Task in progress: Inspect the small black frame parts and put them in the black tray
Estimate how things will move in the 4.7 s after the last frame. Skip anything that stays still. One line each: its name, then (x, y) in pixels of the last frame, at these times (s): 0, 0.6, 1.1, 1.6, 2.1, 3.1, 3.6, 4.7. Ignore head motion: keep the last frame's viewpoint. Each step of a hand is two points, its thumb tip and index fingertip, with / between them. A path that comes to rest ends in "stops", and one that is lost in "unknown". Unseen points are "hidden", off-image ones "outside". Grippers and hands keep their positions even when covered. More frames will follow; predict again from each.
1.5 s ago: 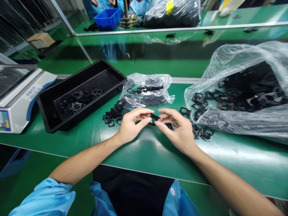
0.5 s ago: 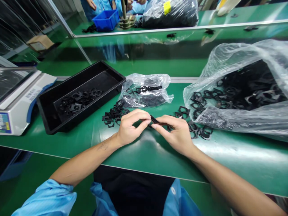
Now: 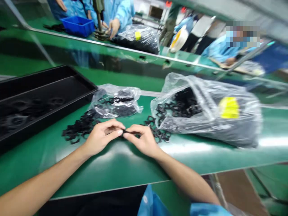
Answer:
small black plastic frame: (125, 131) (130, 128) (126, 129) (127, 130) (125, 131) (126, 127) (124, 132) hidden
left hand: (124, 130)/(124, 129) (122, 133)/(130, 130) (122, 129)/(125, 128) (124, 129)/(126, 128) (124, 129)/(126, 128) (123, 127)/(124, 120) (125, 127)/(123, 126) (15, 93)/(21, 89)
right hand: (123, 134)/(124, 137) (130, 125)/(133, 131) (126, 129)/(131, 125) (128, 129)/(126, 127) (126, 130)/(128, 129) (127, 124)/(128, 125) (125, 128)/(126, 129) (117, 139)/(116, 136)

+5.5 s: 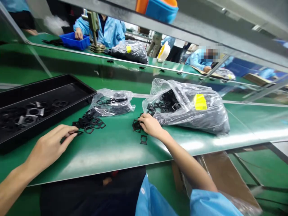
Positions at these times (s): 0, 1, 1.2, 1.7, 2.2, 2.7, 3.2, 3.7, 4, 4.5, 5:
small black plastic frame: (137, 124) (119, 122) (121, 122) (126, 121) (126, 120) (125, 120) (128, 119) (121, 116) (120, 115) (121, 117) (122, 114)
thin black frame piece: (76, 132) (113, 116) (118, 121) hidden hidden hidden (119, 116) hidden hidden hidden hidden
left hand: (78, 134)/(81, 131) (117, 117)/(117, 113) (118, 118)/(119, 118) (122, 119)/(124, 120) (122, 120)/(125, 121) (121, 120)/(124, 120) (116, 115)/(117, 115) (118, 114)/(117, 114) stops
right hand: (141, 122)/(137, 121) (121, 124)/(117, 120) (123, 124)/(118, 118) (126, 120)/(125, 117) (127, 119)/(124, 118) (126, 120)/(126, 121) (127, 116)/(127, 116) (124, 114)/(125, 114) (124, 114)/(127, 113) (122, 114)/(124, 112) (124, 113)/(126, 115)

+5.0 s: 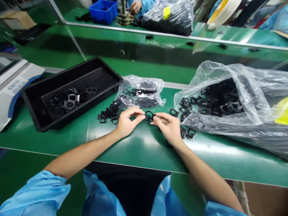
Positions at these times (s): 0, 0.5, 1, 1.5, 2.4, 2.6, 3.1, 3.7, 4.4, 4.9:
small black plastic frame: (149, 115) (148, 119) (148, 120) (149, 118) (150, 122) (151, 123) (153, 124) (151, 122) stops
left hand: (145, 115)/(144, 115) (146, 116)/(144, 115) (146, 117)/(145, 117) (145, 117)/(145, 117) (146, 120)/(146, 119) (146, 121)/(146, 122) (146, 121)/(150, 121) (147, 120)/(146, 121) (148, 122)/(147, 122) (147, 122)/(148, 123)
right hand: (152, 116)/(153, 116) (150, 119)/(151, 119) (148, 121)/(149, 120) (153, 119)/(151, 122) (152, 123)/(151, 125) (152, 123)/(153, 126) (156, 119)/(155, 122) (154, 123)/(151, 123) (156, 118)/(152, 119) (155, 118)/(151, 118)

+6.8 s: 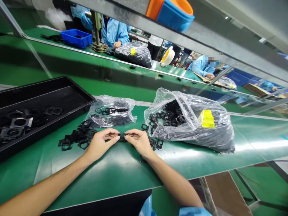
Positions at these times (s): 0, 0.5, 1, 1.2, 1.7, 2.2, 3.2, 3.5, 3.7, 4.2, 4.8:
left hand: (120, 137)/(118, 135) (120, 137)/(119, 136) (120, 136)/(119, 135) (120, 137)/(118, 136) (120, 134)/(118, 132) (118, 133)/(119, 132) (121, 134)/(118, 132) (121, 135)/(121, 131) (119, 132)/(115, 130) (120, 133)/(116, 132) (120, 135)/(117, 131)

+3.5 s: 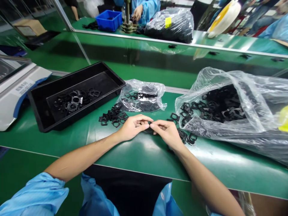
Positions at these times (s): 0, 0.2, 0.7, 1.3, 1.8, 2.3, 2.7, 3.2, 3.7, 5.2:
left hand: (151, 124)/(151, 120) (149, 121)/(144, 118) (150, 122)/(145, 120) (150, 124)/(147, 120) (151, 126)/(148, 125) (151, 124)/(148, 123) (151, 130)/(148, 127) (151, 126)/(147, 124) (150, 124)/(148, 123) (150, 122)/(147, 119)
right hand: (148, 124)/(150, 129) (149, 125)/(149, 124) (151, 122)/(150, 126) (152, 120)/(151, 127) (152, 122)/(151, 127) (152, 122)/(152, 129) (151, 122)/(151, 129) (152, 123)/(152, 127) (153, 122)/(152, 122) (149, 127)/(147, 123)

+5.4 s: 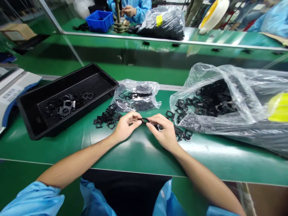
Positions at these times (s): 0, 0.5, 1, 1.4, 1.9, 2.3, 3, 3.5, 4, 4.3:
small black plastic frame: hidden hidden hidden hidden (162, 113) (143, 124) (143, 118) (141, 123) (143, 123) (145, 125)
left hand: (143, 121)/(140, 119) (141, 120)/(141, 118) (93, 102)/(96, 98) (98, 99)/(100, 98) (118, 103)/(119, 99) (140, 123)/(144, 118) (137, 122)/(141, 119) (140, 123)/(143, 119) (140, 124)/(144, 121) (140, 127)/(146, 124)
right hand: (146, 123)/(143, 120) (146, 120)/(145, 118) (159, 116)/(155, 114) (171, 115)/(167, 115) (164, 113)/(162, 114) (143, 122)/(142, 122) (145, 120)/(148, 119) (142, 121)/(145, 120) (143, 122)/(146, 122) (143, 126)/(147, 124)

